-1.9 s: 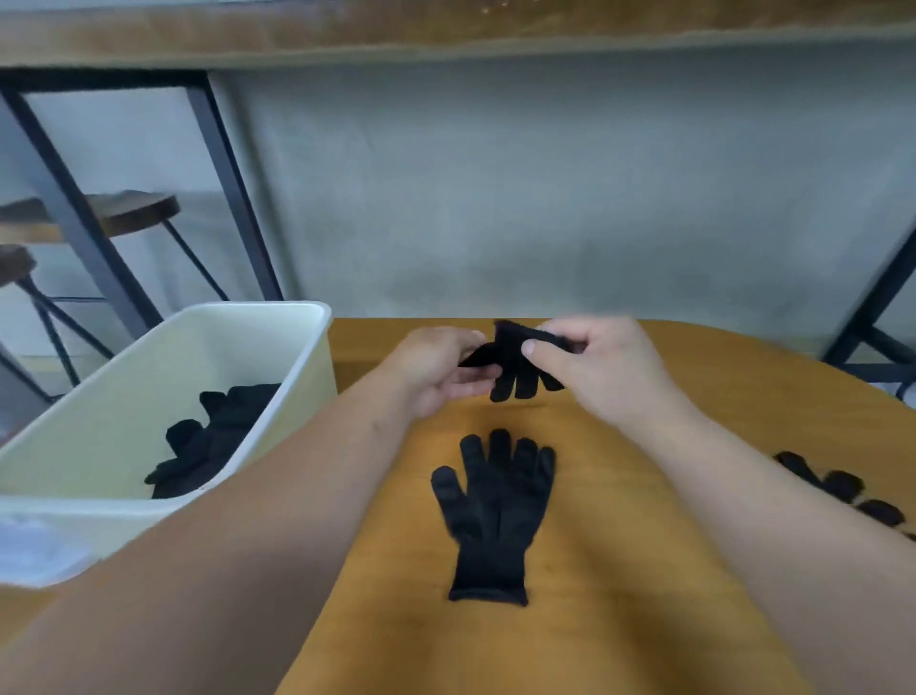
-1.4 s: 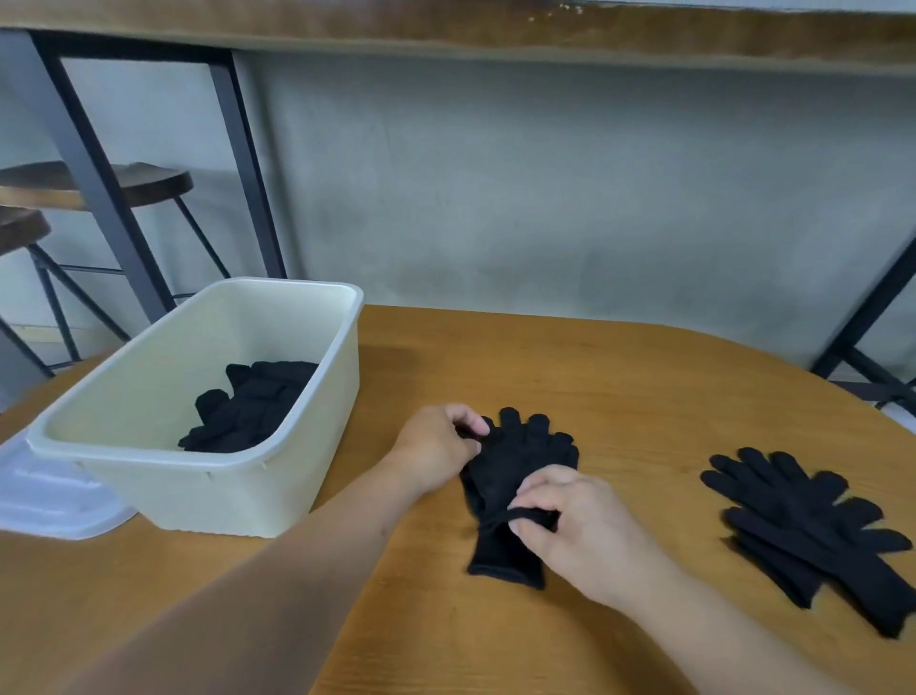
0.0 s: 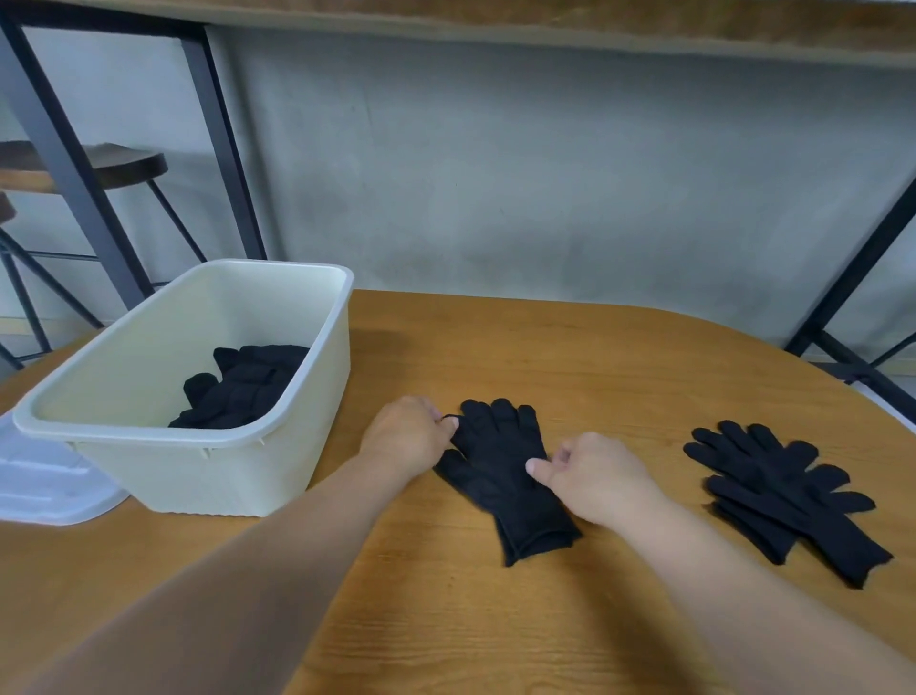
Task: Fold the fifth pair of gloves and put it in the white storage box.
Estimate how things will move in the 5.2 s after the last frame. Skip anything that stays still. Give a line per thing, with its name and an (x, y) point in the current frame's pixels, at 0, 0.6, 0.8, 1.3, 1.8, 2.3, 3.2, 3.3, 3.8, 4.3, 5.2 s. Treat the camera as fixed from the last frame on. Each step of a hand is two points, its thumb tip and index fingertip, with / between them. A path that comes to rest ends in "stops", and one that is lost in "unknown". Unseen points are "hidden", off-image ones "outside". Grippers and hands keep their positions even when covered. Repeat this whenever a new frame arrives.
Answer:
black knit glove: (504, 473) (516, 465) (519, 465) (523, 470) (515, 474) (518, 472) (508, 485) (507, 484) (503, 491) (499, 486) (491, 489)
black knit glove: (515, 523) (515, 523) (515, 523) (515, 523) (525, 558) (538, 577) (534, 586) (534, 582) (520, 560) (513, 568) (498, 539)
left hand: (453, 415)/(437, 417) (474, 380)/(476, 387) (479, 382)/(484, 389) (494, 431)/(484, 442) (490, 499)/(471, 490) (523, 571)/(519, 527) (503, 524)/(507, 522) (502, 516)/(505, 517) (488, 486)/(487, 492) (493, 495)/(496, 498) (473, 475)/(474, 471)
right hand: (530, 459)/(556, 478) (542, 482)/(551, 494) (543, 489)/(549, 497) (533, 493)/(547, 508) (520, 511)/(536, 530) (526, 512)/(518, 522) (528, 525)/(519, 524) (525, 517)/(520, 524) (513, 491)/(520, 506) (512, 495)/(512, 509) (509, 477)/(508, 484)

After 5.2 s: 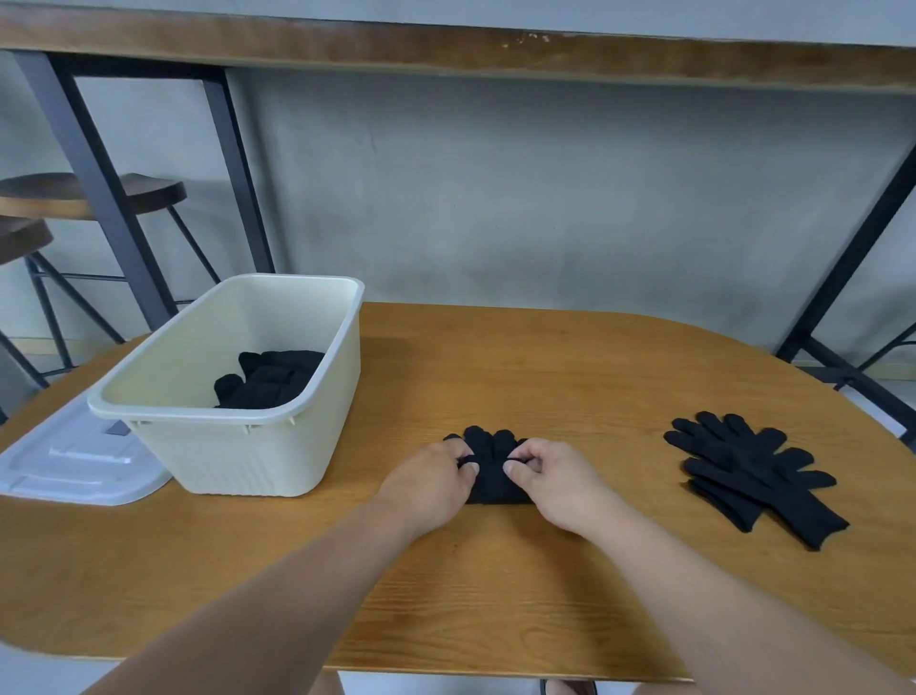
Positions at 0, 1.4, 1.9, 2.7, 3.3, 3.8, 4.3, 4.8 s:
black knit glove: (490, 470) (486, 467) (482, 470) (489, 501) (474, 494) (434, 315) (224, 269) (216, 391)
black knit glove: (491, 481) (486, 474) (482, 477) (493, 509) (482, 503) (439, 322) (233, 278) (222, 399)
left hand: (473, 458)/(474, 456) (467, 443)/(466, 444) (465, 451)/(472, 453) (483, 498)/(468, 481) (473, 494)/(458, 476) (440, 319)/(428, 295) (246, 283)/(231, 262) (237, 405)/(242, 385)
right hand: (505, 458)/(504, 466) (501, 446)/(501, 458) (500, 451)/(489, 454) (501, 499)/(504, 483) (485, 505)/(491, 488) (464, 332)/(468, 319) (273, 293)/(275, 279) (248, 419)/(270, 404)

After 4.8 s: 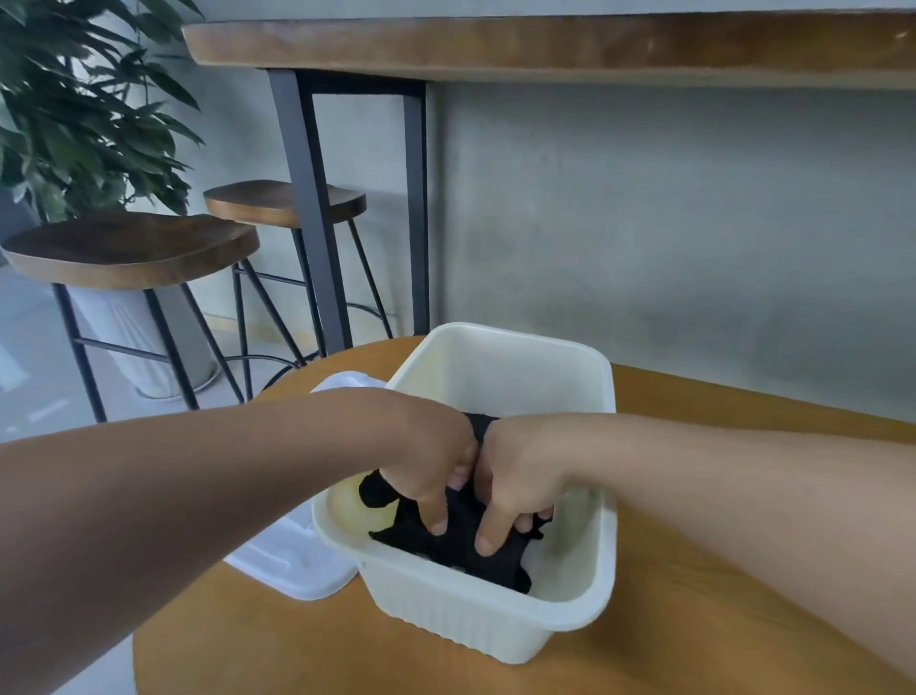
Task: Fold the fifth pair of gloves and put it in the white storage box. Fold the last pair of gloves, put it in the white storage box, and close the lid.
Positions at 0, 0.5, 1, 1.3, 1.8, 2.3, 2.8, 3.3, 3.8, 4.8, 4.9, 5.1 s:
black knit glove: (461, 527) (450, 542) (452, 543) (455, 539) (496, 545) hidden hidden hidden hidden hidden hidden hidden
black knit glove: (461, 533) (450, 546) (452, 547) (455, 544) (496, 551) hidden hidden hidden hidden hidden hidden hidden
black knit glove: outside outside outside outside outside outside outside outside outside (907, 651) (904, 678) outside
left hand: (456, 517)/(458, 484) (437, 555)/(430, 524) (430, 547)/(420, 536) (428, 539)/(411, 532) (583, 407)/(575, 415) outside outside outside outside outside outside outside
right hand: (473, 548)/(498, 528) (472, 574)/(500, 558) (472, 569)/(503, 555) (480, 546)/(507, 539) (612, 411)/(641, 434) outside outside outside outside outside outside outside

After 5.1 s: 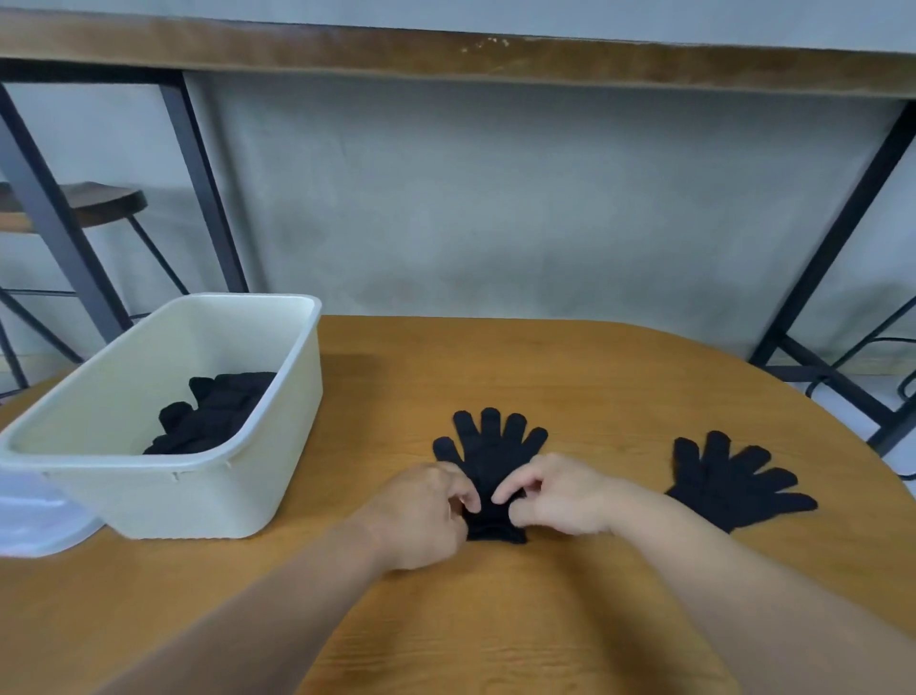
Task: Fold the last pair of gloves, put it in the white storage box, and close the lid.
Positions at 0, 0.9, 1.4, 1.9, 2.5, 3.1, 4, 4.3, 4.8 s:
black knit glove: (730, 487) (730, 487) (749, 476) (679, 419) (503, 403) (485, 462) (490, 466) (494, 458) (491, 459)
left hand: (459, 507)/(484, 506) (659, 480)/(650, 486) (658, 483)/(653, 492) (639, 404)/(635, 422) (483, 411)/(474, 404) (434, 478)/(436, 464) (448, 452)/(435, 435) (495, 465)/(478, 430) (514, 503)/(498, 453)
right hand: (503, 512)/(488, 496) (709, 476)/(703, 487) (710, 503)/(739, 517) (672, 421)/(670, 428) (506, 426)/(512, 424) (497, 485)/(502, 491) (513, 472)/(521, 469) (518, 454)/(514, 459) (516, 426)/(512, 425)

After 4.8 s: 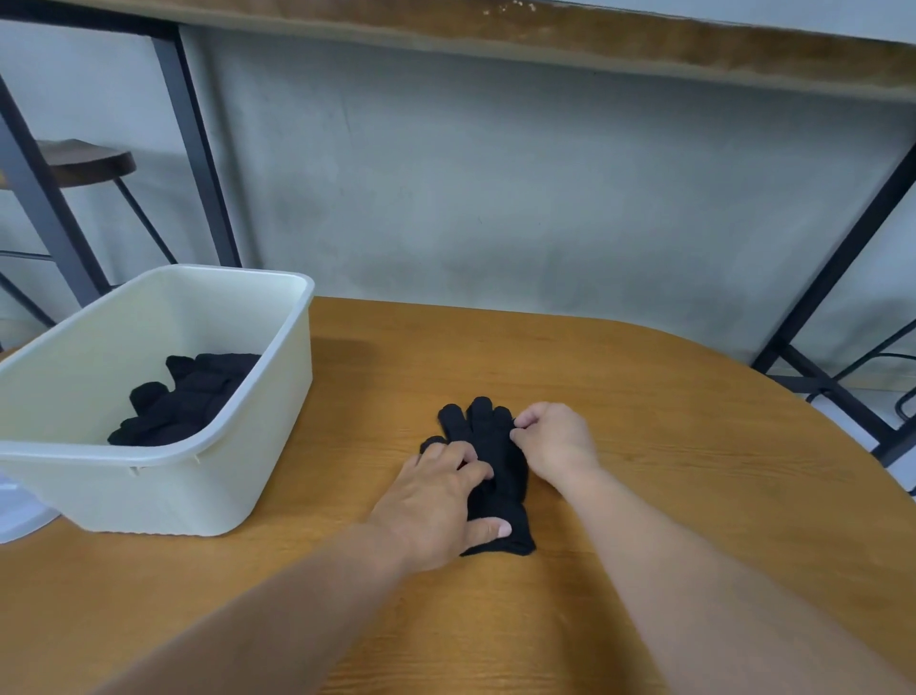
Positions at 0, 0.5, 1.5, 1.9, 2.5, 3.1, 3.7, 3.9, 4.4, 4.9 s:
black knit glove: (501, 513) (500, 528) (485, 537) (482, 519) (480, 516) (480, 515) (484, 518) (482, 525) (483, 503) (483, 504)
black knit glove: (492, 466) (483, 465) (483, 483) (483, 480) (481, 479) (481, 472) (484, 480) stops
left hand: (513, 513)/(498, 457) (499, 538)/(494, 528) (465, 540)/(472, 535) (465, 486)/(458, 502) (462, 485)/(449, 462) (472, 487)/(477, 487) (464, 511)/(473, 500) (473, 526)/(474, 507) (469, 475)/(465, 472) (472, 474)/(471, 467)
right hand: (518, 427)/(513, 426) (495, 493)/(493, 501) (499, 541)/(487, 538) (494, 488)/(510, 508) (493, 488)/(519, 481) (491, 486)/(478, 485) (498, 518)/(478, 491) (497, 524)/(480, 501) (496, 478)/(493, 486) (499, 478)/(496, 476)

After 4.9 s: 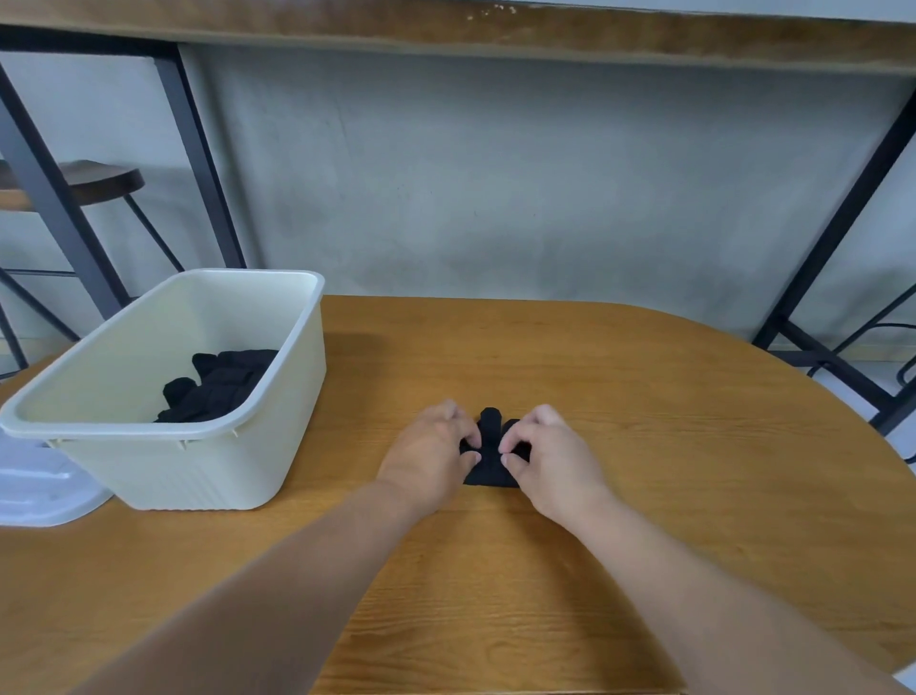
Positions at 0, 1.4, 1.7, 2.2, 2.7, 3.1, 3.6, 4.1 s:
black knit glove: (490, 464) (492, 466) (493, 466) (438, 363) (118, 307) (119, 374) (147, 429) (146, 431)
black knit glove: (490, 454) (492, 462) (493, 461) (438, 360) (118, 303) (119, 370) (147, 426) (146, 428)
left hand: (479, 445)/(478, 439) (481, 470)/(485, 444) (478, 471)/(483, 444) (422, 366)/(435, 352) (181, 317)/(187, 313) (165, 389)/(178, 385) (173, 456)/(176, 454) (172, 468)/(174, 462)
right hand: (504, 447)/(501, 446) (505, 467)/(494, 448) (510, 476)/(493, 446) (466, 379)/(455, 381) (215, 325)/(216, 322) (186, 403)/(209, 398) (191, 468)/(219, 459) (206, 475)/(215, 451)

